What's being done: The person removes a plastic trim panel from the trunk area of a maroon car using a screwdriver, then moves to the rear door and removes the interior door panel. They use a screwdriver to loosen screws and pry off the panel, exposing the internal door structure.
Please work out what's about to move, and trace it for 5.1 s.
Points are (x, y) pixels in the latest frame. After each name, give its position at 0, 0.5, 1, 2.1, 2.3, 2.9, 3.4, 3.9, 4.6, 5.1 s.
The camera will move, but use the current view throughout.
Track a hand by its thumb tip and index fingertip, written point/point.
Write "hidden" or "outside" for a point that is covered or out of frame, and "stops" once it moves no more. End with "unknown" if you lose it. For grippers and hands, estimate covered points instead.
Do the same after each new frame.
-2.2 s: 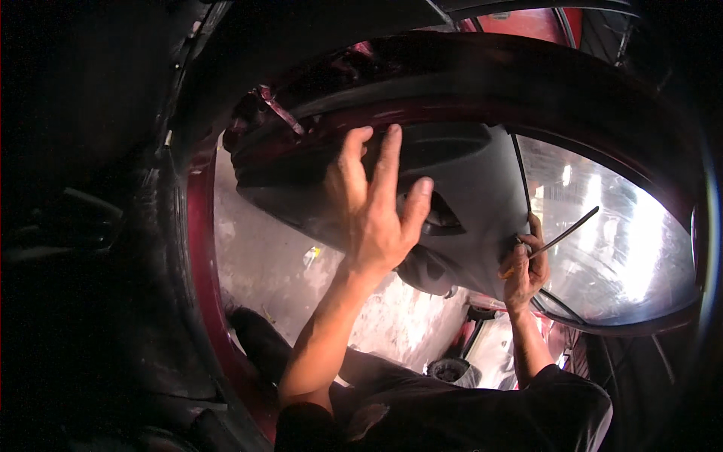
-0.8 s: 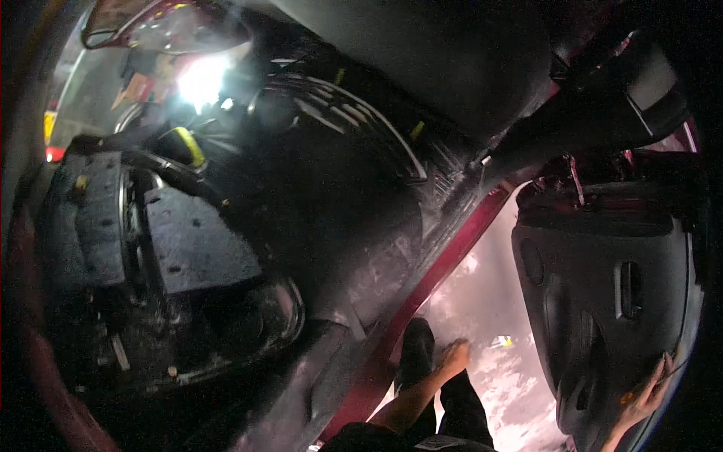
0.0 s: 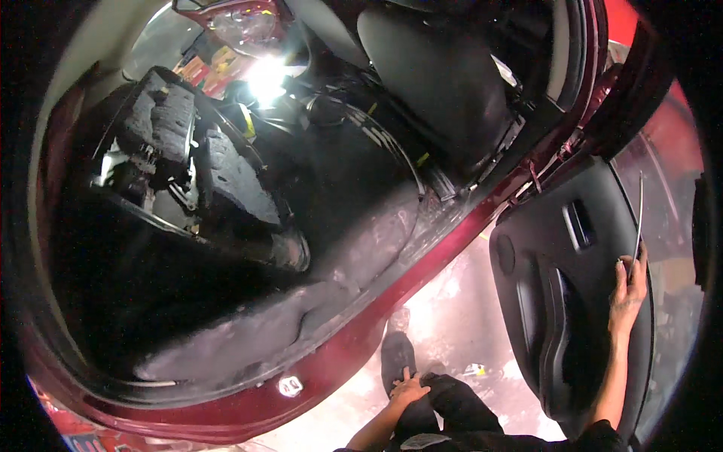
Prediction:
long screwdriver with orange handle: (637, 243) (627, 242) (628, 242) (627, 249) (628, 245) (633, 251) (636, 264) (636, 258) (648, 296) (647, 297)
small metal screw: (619, 261) (615, 256) (615, 254) (616, 254) (617, 254) (617, 263) (618, 270) (617, 268) (625, 295) (623, 297)
left hand: (428, 388)/(418, 372) (425, 398)/(415, 384) (427, 396)/(417, 383) (417, 394)/(408, 382) (416, 392)/(408, 381) (467, 344)/(462, 338) (581, 196)/(571, 176) (557, 213)/(555, 186) (565, 203)/(566, 179) (569, 194)/(570, 182)
right hand: (624, 265)/(629, 254) (618, 260)/(620, 258) (617, 259)/(620, 256) (616, 264)/(620, 259) (615, 261)/(619, 258) (618, 270)/(621, 268) (619, 275)/(622, 274) (618, 273)/(621, 273) (624, 295)/(626, 301) (623, 297)/(625, 301)

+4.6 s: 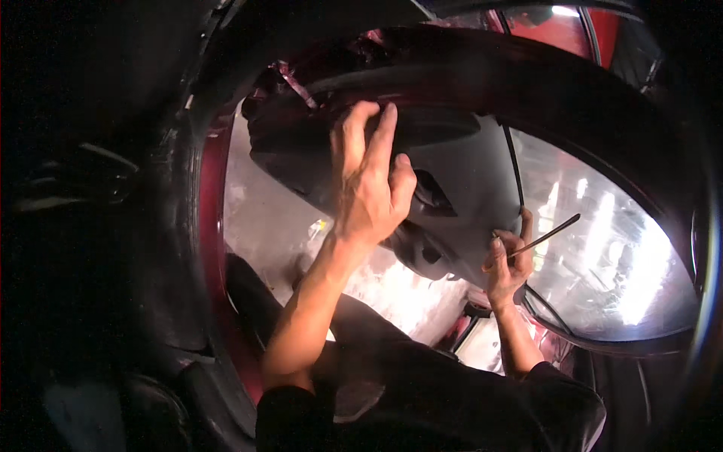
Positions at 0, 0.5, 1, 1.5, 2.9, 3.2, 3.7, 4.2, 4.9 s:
long screwdriver with orange handle: (526, 247) (527, 257) (530, 258) (527, 253) (471, 271) (403, 311) (408, 353) (372, 390) (328, 329)
small metal screw: (495, 234) (494, 242) (497, 243) (495, 238) (458, 284) (402, 321) (394, 354) hidden hidden
left hand: (398, 160)/(392, 112) (406, 148)/(402, 114) (405, 137)/(408, 109) (396, 177)/(387, 138) (382, 271)/(379, 265) (394, 319)/(397, 308) (389, 354)/(391, 348) (355, 405)/(354, 399) outside
right hand: (496, 242)/(496, 237) (496, 248)/(496, 245) (497, 249)/(497, 246) (497, 245)/(496, 242) (464, 280)/(464, 273) (404, 323)/(410, 317) (406, 360)/(405, 352) (382, 392)/(373, 388) (327, 337)/(314, 334)

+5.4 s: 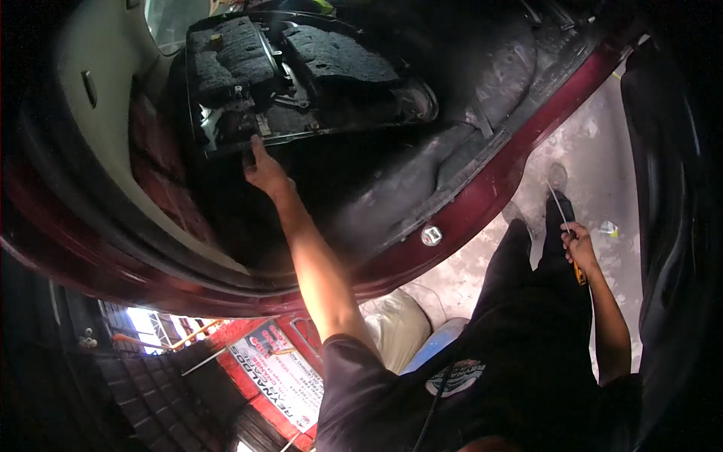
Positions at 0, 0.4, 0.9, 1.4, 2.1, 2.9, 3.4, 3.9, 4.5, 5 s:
long screwdriver with orange handle: (567, 228) (567, 217) (567, 213) (569, 213) (572, 216) (576, 212) (492, 146) (307, 113) (361, 3) (434, 9)
detached black door trim panel: (296, 81) (292, 89) (293, 88) (291, 89) (292, 89) (294, 89) (298, 87) (287, 65) outside outside
left hand: (256, 139)/(252, 139) (262, 147)/(251, 148) (273, 147)/(267, 154) (274, 150)/(268, 163) (278, 154)/(275, 166) (283, 151)/(277, 156) (307, 144)/(295, 144) (316, 111)/(290, 119) (408, 77)/(361, 72) (356, 73)/(344, 54)
right hand: (567, 235)/(562, 228) (567, 224)/(563, 218) (567, 222)/(563, 219) (568, 221)/(566, 219) (571, 224)/(570, 223) (575, 220)/(576, 220) (497, 163)/(496, 159) (295, 127)/(291, 115) (359, 27)/(368, 30) (415, 31)/(432, 38)

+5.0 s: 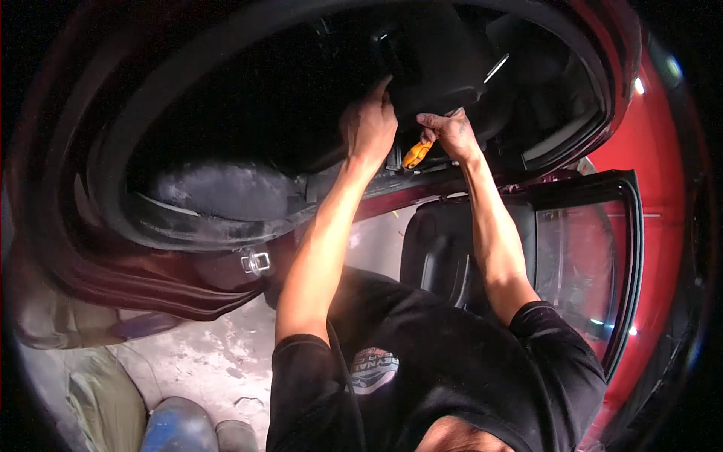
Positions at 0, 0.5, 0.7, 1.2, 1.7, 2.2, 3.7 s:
long screwdriver with orange handle: (447, 122) (460, 131) (459, 138) (457, 147) (454, 147) (386, 120) (490, 197)
detached black door trim panel: (373, 73) (387, 79) (392, 83) (388, 90) (381, 88) (367, 64) (287, 48)
left hand: (387, 97)/(388, 82) (409, 104)/(413, 90) (419, 101)/(424, 87) (420, 102)/(423, 93) (417, 121)/(420, 108) (389, 109)/(344, 76) (242, 88)/(229, 104)
right hand: (421, 116)/(426, 126) (433, 126)/(439, 136) (433, 134)/(438, 140) (430, 143)/(438, 154) (425, 146)/(430, 151) (368, 131)/(362, 129) (511, 218)/(523, 208)

